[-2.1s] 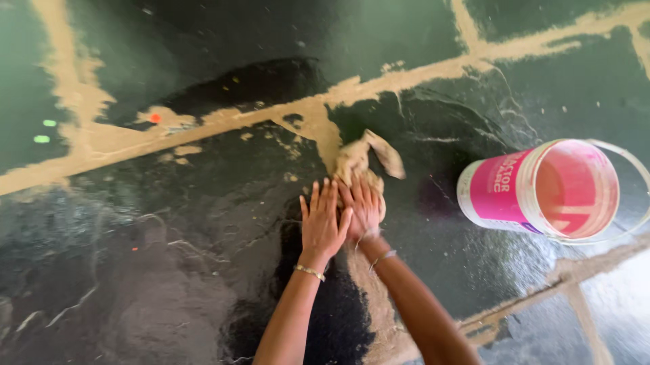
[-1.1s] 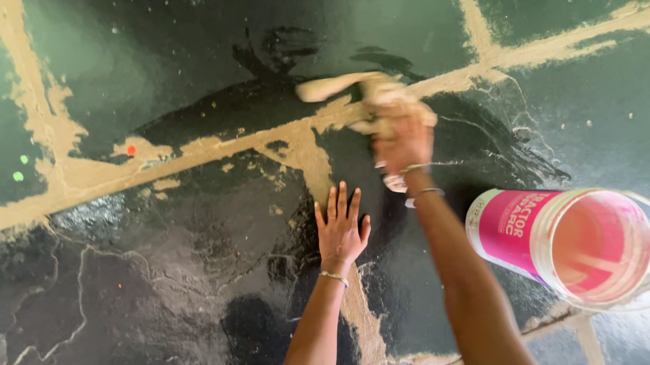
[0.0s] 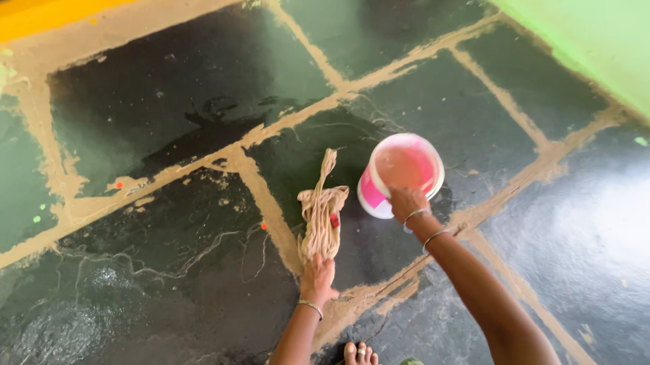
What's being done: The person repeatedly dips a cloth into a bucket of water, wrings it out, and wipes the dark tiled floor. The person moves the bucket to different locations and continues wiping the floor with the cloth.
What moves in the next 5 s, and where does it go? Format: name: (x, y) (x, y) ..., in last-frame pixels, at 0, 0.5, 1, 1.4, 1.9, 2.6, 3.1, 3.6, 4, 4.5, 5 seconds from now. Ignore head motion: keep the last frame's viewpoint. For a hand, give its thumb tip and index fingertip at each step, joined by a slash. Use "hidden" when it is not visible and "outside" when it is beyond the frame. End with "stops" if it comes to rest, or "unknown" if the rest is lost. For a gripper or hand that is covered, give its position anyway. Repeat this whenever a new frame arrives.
beige cloth: (321, 213) (334, 210) (385, 217) (474, 172) (378, 242) (376, 265) (410, 218) (380, 255) (388, 252) (426, 216) (384, 254)
pink and white plastic bucket: (400, 175) (397, 239) (394, 245) stops
left hand: (329, 276)/(328, 265) (320, 223)/(321, 229) (394, 156)/(387, 142) (444, 228)/(431, 179) (370, 232)/(371, 223) (394, 239)/(393, 228) (401, 227)/(397, 219) (378, 242)/(378, 248) (382, 235)/(385, 236) stops
right hand: (389, 201)/(394, 193) (388, 268)/(380, 259) (422, 178)/(419, 167) (576, 77)/(561, 76) (389, 212)/(392, 205) (382, 243)/(381, 233) (418, 212)/(418, 191) (378, 248)/(374, 237) (391, 239)/(384, 231) (460, 204)/(456, 175) (384, 249)/(381, 223)

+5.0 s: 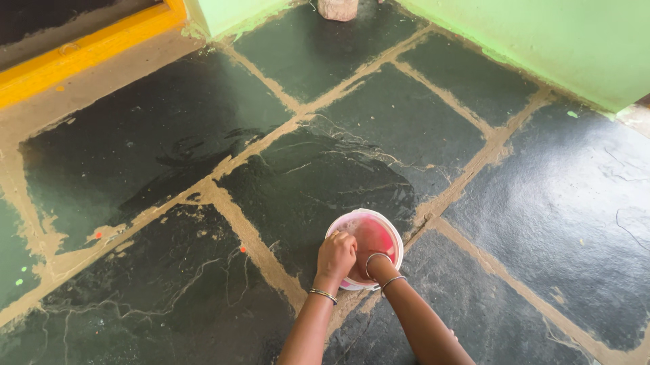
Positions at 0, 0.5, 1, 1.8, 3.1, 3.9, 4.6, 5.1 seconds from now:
beige cloth: (360, 264) (372, 234) (357, 244) (380, 220) (352, 218) (370, 225) (360, 228) (354, 234)
left hand: (351, 244)/(352, 250) (350, 244)/(351, 245) (352, 242)/(353, 243) (369, 242)/(367, 233) (356, 221)/(351, 192) (375, 262)/(377, 232) (348, 233)/(374, 231) (368, 233)/(373, 235)
right hand: (362, 259)/(356, 235) (386, 210)/(380, 204) (359, 246)/(358, 245) (397, 215)/(389, 193) (347, 252)/(345, 234) (374, 201)/(369, 185) (369, 231)/(378, 220) (384, 222)/(368, 233)

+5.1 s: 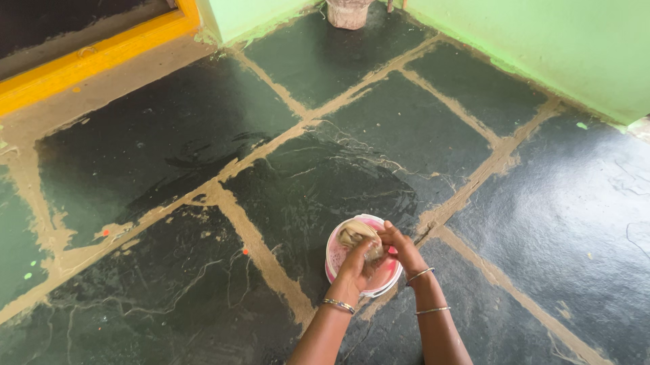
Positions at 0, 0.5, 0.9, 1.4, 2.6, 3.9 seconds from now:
beige cloth: (360, 238) (372, 245) (370, 249) (362, 242) (367, 232) (354, 237)
left hand: (374, 238)/(378, 239) (381, 248)/(389, 248) (391, 255)/(391, 256) (379, 258)/(374, 254) (396, 261)/(387, 248) (371, 244)/(343, 220)
right hand: (389, 227)/(374, 237) (404, 223)/(366, 217) (359, 241)/(363, 232) (356, 235)/(368, 237) (357, 242)/(361, 232) (383, 218)/(389, 216)

